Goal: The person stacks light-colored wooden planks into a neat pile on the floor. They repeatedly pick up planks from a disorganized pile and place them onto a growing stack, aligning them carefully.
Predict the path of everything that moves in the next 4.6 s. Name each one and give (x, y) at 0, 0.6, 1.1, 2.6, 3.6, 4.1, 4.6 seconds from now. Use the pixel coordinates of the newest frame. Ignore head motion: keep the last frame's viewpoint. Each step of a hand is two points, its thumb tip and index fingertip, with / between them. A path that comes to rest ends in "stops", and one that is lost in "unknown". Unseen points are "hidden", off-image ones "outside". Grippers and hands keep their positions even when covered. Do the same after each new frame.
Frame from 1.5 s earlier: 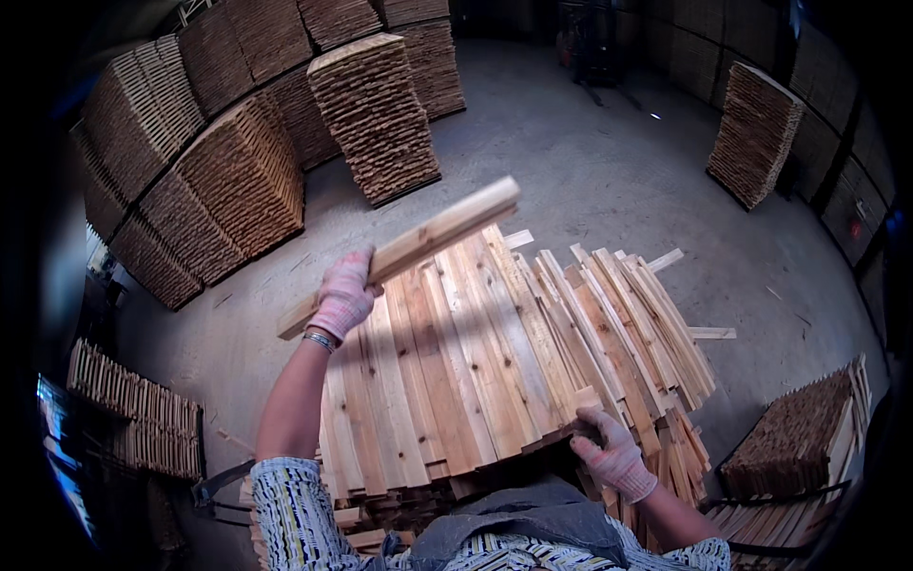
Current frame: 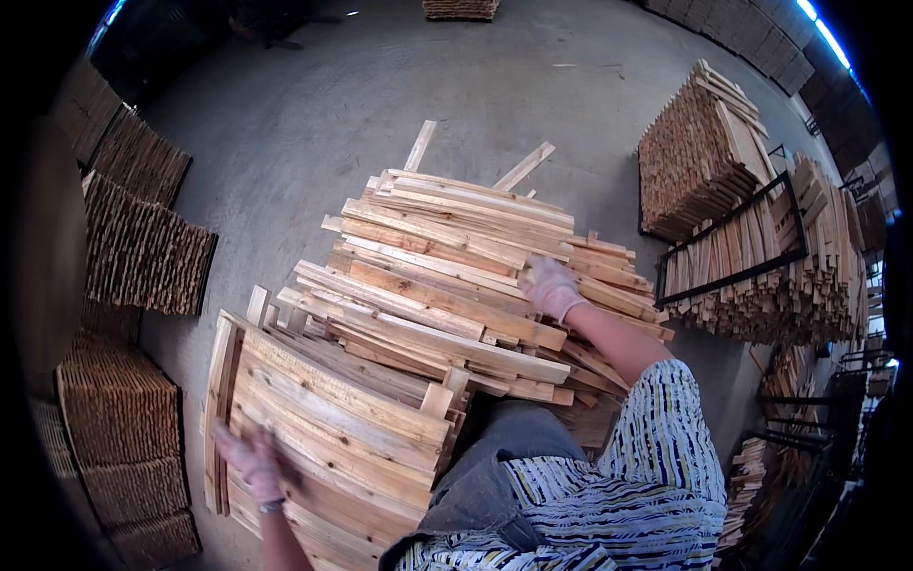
bundle of wooden planks: (482, 200) (474, 203) (461, 285) (203, 455) (389, 490) (428, 460) (428, 460)
light wooden plank: hidden hidden hidden hidden hidden (263, 470) (274, 495)
left hand: (261, 423)/(219, 411) (297, 431)/(268, 419) (386, 418)/(357, 380) (295, 567)/(250, 538) (385, 522)/(377, 517) (336, 540)/(299, 533) (280, 483)/(253, 493)
right hand: (525, 287)/(530, 260) (553, 252)/(542, 224) (564, 361)/(554, 306) (344, 539)/(285, 497) (419, 481)/(365, 491) (388, 492)/(343, 480) (480, 315)/(482, 286)

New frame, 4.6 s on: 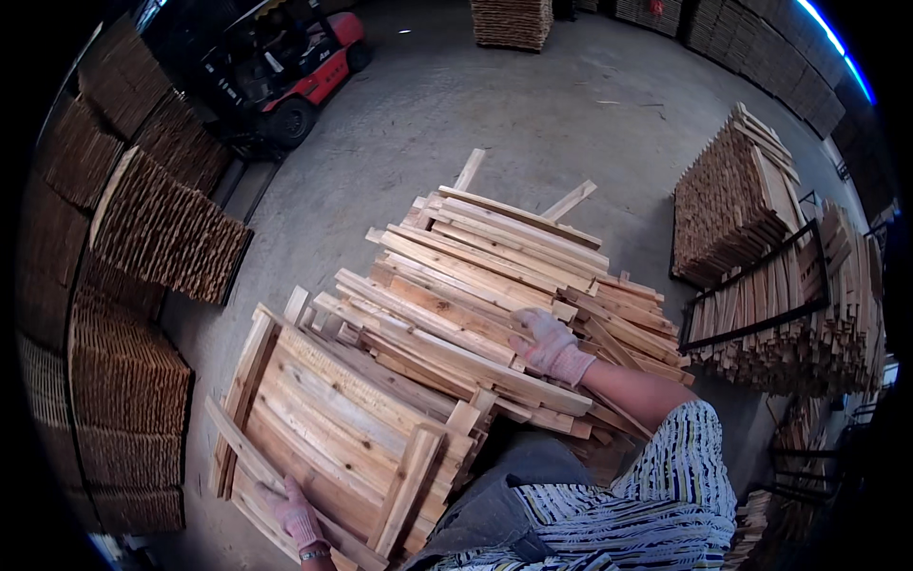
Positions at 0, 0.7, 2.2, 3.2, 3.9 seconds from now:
light wooden plank: (278, 488) (233, 452) (291, 462) (307, 495) (300, 493)
bundle of wooden planks: (521, 228) (517, 221) (286, 407) (295, 491) (318, 432)
left hand: (287, 477)/(257, 482) (284, 490)/(252, 497) (300, 461)/(273, 467) (291, 493)/(283, 483) (302, 489)/(292, 478)
right hand: (511, 344)/(516, 316) (523, 250)/(521, 210) (279, 370)/(298, 381) (285, 501)/(262, 455) (323, 424)/(316, 360)

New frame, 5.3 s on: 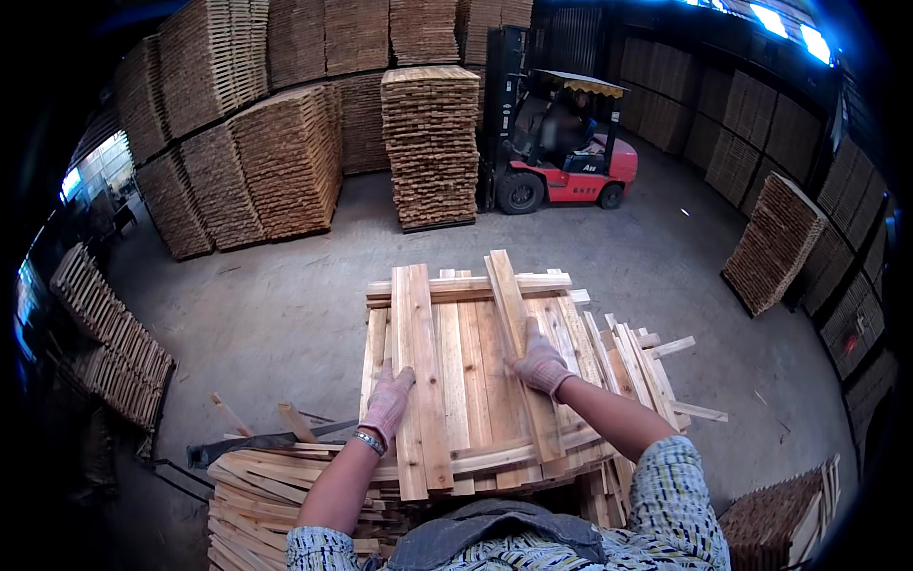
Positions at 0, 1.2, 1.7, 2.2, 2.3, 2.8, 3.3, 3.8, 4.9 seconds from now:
light wooden plank: (404, 383) (367, 383) (351, 372) (343, 345) (350, 323) (378, 285) (387, 277) (381, 279) (329, 326)
bundle of wooden planks: (522, 360) (399, 386) (377, 381) (363, 359) (365, 340) (380, 300) (386, 289) hidden (337, 334)
light wooden plank: (699, 411) (699, 411) (699, 411) (699, 411) (699, 411) (699, 411) (693, 404) (685, 368) (702, 344)
light wooden plank: (668, 348) (668, 348) (668, 348) (668, 348) (668, 348) (668, 348) (668, 348) (668, 348) (689, 359)
left hand: (410, 369)/(389, 359) (372, 373)/(367, 367) (356, 364)/(360, 368) (339, 364)/(345, 379) (334, 362)/(335, 380) (374, 332)/(361, 358) (388, 318)/(375, 344) (376, 320)/(363, 347) (327, 344)/(326, 365)
right hand: (508, 357)/(539, 314) (391, 372)/(416, 356) (371, 368)/(408, 352) (642, 364)/(658, 357) (640, 406)/(658, 402) (645, 412)/(663, 406) (680, 397)/(688, 412) (685, 366)/(685, 370) (694, 351)/(699, 352)

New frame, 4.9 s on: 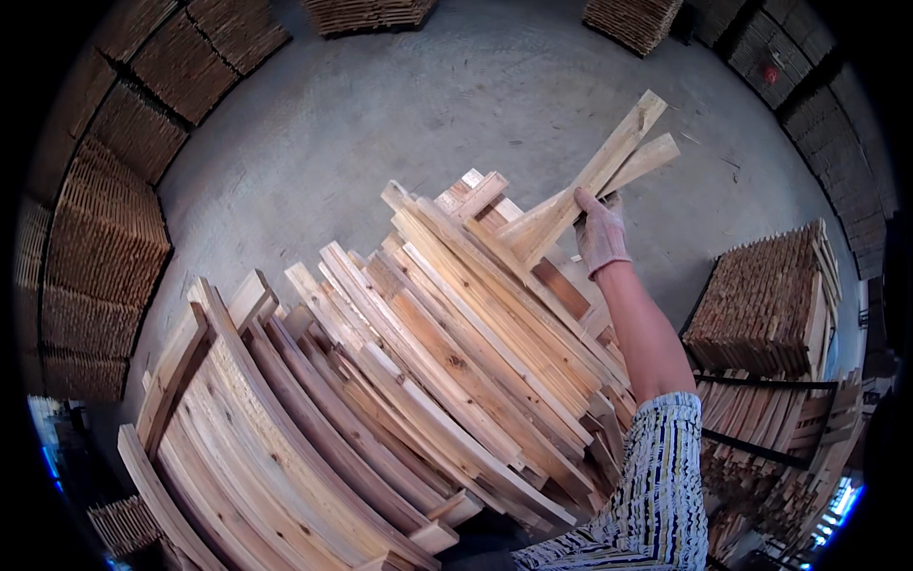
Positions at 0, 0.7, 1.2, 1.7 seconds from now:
light wooden plank: (160, 507) (172, 513) (181, 519) (182, 521)
bundle of wooden planks: (168, 504) (181, 510) (190, 515) (191, 517)
light wooden plank: (592, 181) (591, 138) (431, 395) (431, 395)
light wooden plank: (578, 198) (575, 155) (435, 400) (435, 400)
right hand: (580, 187)/(594, 179) (568, 81)/(603, 30) (477, 306)/(495, 227) (530, 312)/(545, 279)

